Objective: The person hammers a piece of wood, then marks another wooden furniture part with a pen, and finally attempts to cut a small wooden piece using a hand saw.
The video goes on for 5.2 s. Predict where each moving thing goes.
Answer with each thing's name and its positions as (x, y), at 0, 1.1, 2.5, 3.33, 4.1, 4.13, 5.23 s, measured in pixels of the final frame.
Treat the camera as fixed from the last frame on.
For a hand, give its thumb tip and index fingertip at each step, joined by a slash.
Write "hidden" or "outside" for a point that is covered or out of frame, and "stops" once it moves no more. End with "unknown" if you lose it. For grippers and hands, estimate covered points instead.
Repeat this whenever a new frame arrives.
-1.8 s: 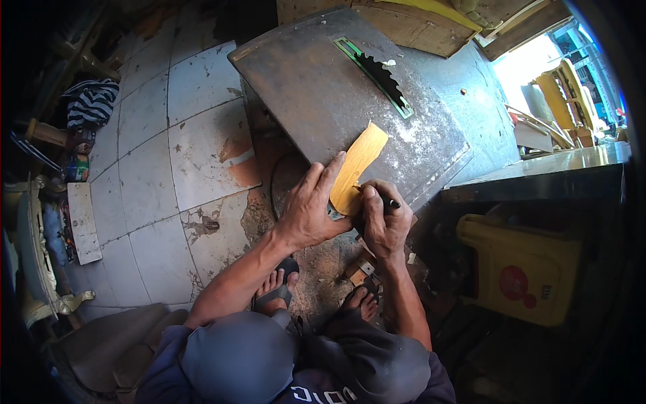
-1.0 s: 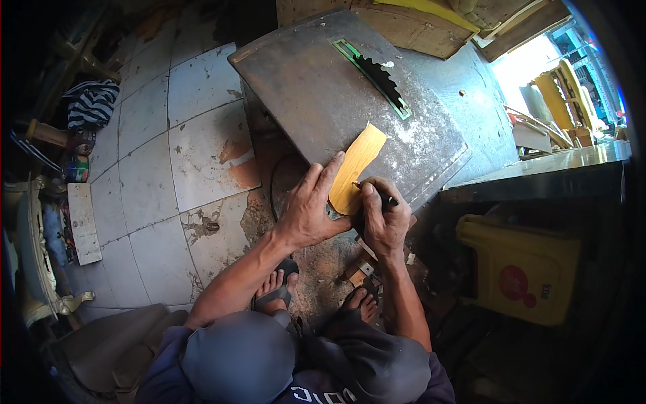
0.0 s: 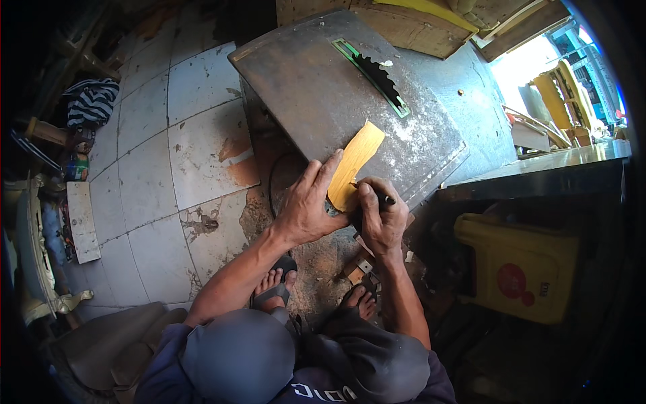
black pen: (376, 195) (376, 190) (377, 191) (404, 200) (390, 201) (391, 202) (396, 203)
left hand: (347, 213)/(336, 149) (346, 212)/(333, 149) (348, 211)/(335, 149) (370, 225)/(335, 160) (343, 217)/(370, 161) stops
right hand: (366, 187)/(363, 184) (363, 185)/(362, 179) (366, 185)/(364, 182) (392, 190)/(385, 186) (378, 193)/(375, 188) (379, 193)/(376, 188) (384, 195)/(379, 191)

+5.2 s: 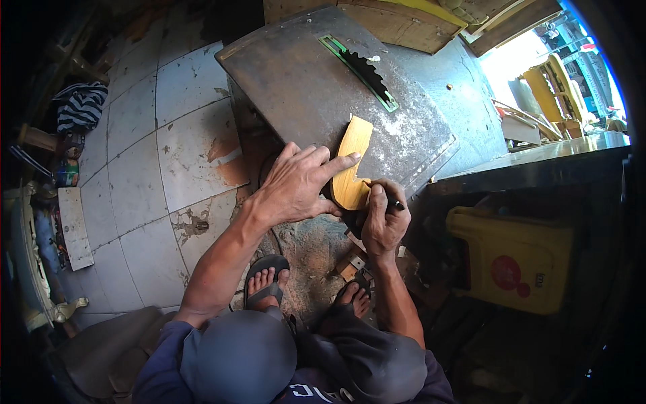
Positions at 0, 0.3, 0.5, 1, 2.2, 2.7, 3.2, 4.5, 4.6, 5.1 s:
curved yellow wooden piece: (347, 167) (350, 167) (346, 167) (348, 167) (346, 161) (341, 159) (339, 160) (330, 159) stops
left hand: (335, 213)/(357, 157) (336, 214)/(357, 156) (335, 214)/(356, 156) (335, 213)/(357, 157) (337, 214)/(359, 165) (337, 215)/(354, 164) (336, 214)/(351, 162) (334, 215)/(344, 159) (334, 214)/(343, 159) (337, 213)/(339, 160)

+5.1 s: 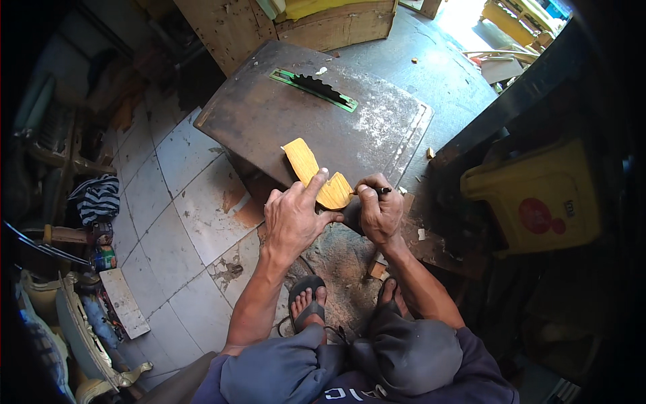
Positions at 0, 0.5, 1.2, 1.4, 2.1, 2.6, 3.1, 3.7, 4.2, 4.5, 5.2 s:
curved yellow wooden piece: (312, 177) (311, 183) (310, 188) (308, 191) (306, 193) (309, 193) (315, 183) (325, 202) (336, 207) (338, 209) (337, 198)
black pen: (374, 191) (382, 185) (378, 181) (382, 183) (371, 182) (376, 183) (381, 181) (390, 180) (377, 191) (379, 196) (349, 182)
left hand: (339, 220)/(322, 173) (331, 220)/(314, 168) (321, 213)/(310, 175) (322, 212)/(307, 176) (324, 213)/(304, 179) (323, 214)/(308, 178) (313, 210)/(306, 157) (332, 218)/(308, 204) (348, 225)/(322, 215) (347, 224)/(346, 219) (355, 224)/(356, 233)
right hand: (363, 185)/(360, 187) (370, 178)/(362, 179) (368, 176)/(359, 181) (373, 175)/(364, 180) (360, 178)/(356, 179) (365, 177)/(359, 177) (366, 175)/(359, 170) (380, 175)/(373, 161) (363, 183)/(360, 173) (363, 185)/(358, 174) (336, 180)/(337, 175)

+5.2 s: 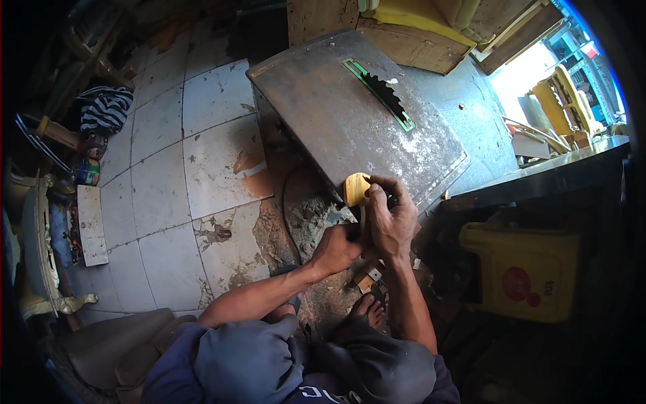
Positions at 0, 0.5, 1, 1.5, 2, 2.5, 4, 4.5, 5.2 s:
left hand: (370, 233)/(364, 242) (371, 251)/(366, 245) (372, 242)/(364, 243) (364, 230)/(358, 238) (364, 229)/(351, 246) (363, 230)/(354, 243) (363, 230)/(361, 236) stops

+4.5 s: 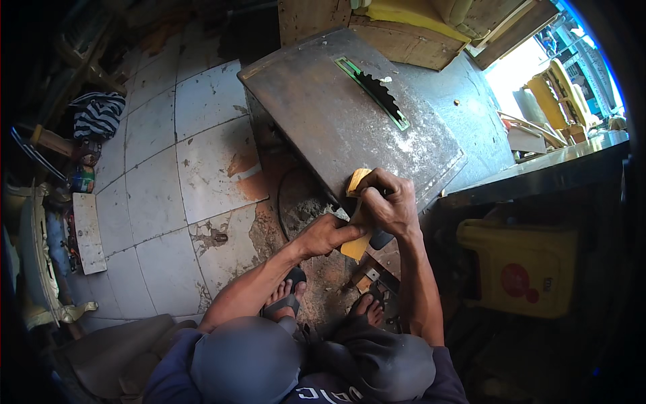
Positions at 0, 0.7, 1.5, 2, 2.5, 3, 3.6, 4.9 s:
curved yellow wooden piece: (358, 211) (356, 210) (357, 210) (361, 211) (361, 211) (362, 210) (359, 210) (374, 202)
black pen: (376, 192) (375, 191) (382, 198) (385, 200) (387, 205) (387, 209) (384, 204) (391, 209)
left hand: (359, 232)/(356, 239) (360, 228)/(355, 241) (357, 230)/(356, 241) (356, 230)/(356, 242) (357, 228)/(353, 243) (357, 228)/(354, 243) (358, 227)/(356, 243) (357, 208)/(367, 165)
right hand: (366, 188)/(364, 186) (365, 189)/(362, 187) (374, 196)/(371, 192) (378, 195)/(377, 195) (381, 200)/(379, 200) (380, 203)/(379, 203) (376, 199)/(375, 196) (381, 204)/(382, 202)

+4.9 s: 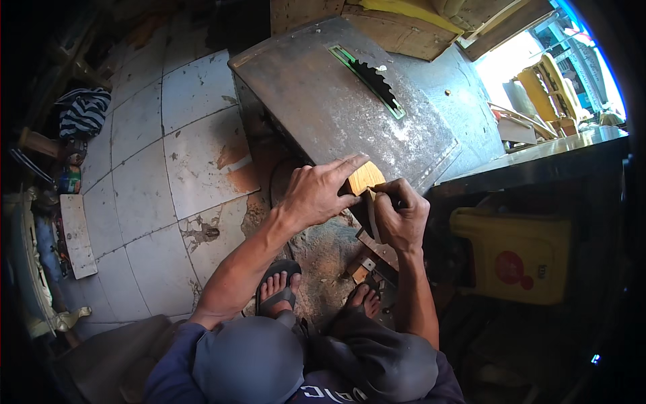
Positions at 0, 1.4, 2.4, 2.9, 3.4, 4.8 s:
curved yellow wooden piece: (371, 191) (375, 193) (375, 195) (375, 195) (374, 194) (354, 175)
black pen: (390, 198) (397, 203) (397, 211) (400, 213) (400, 213) (417, 218)
left hand: (354, 198)/(365, 154) (352, 197)/(363, 152) (352, 198)/(359, 154) (351, 198)/(360, 154) (350, 197)/(359, 153) (340, 193)/(321, 148)
right hand: (380, 193)/(381, 191) (390, 197)/(388, 197) (391, 204)/(389, 209) (389, 209)/(388, 214) (388, 211)/(386, 217) (411, 211)/(402, 201)

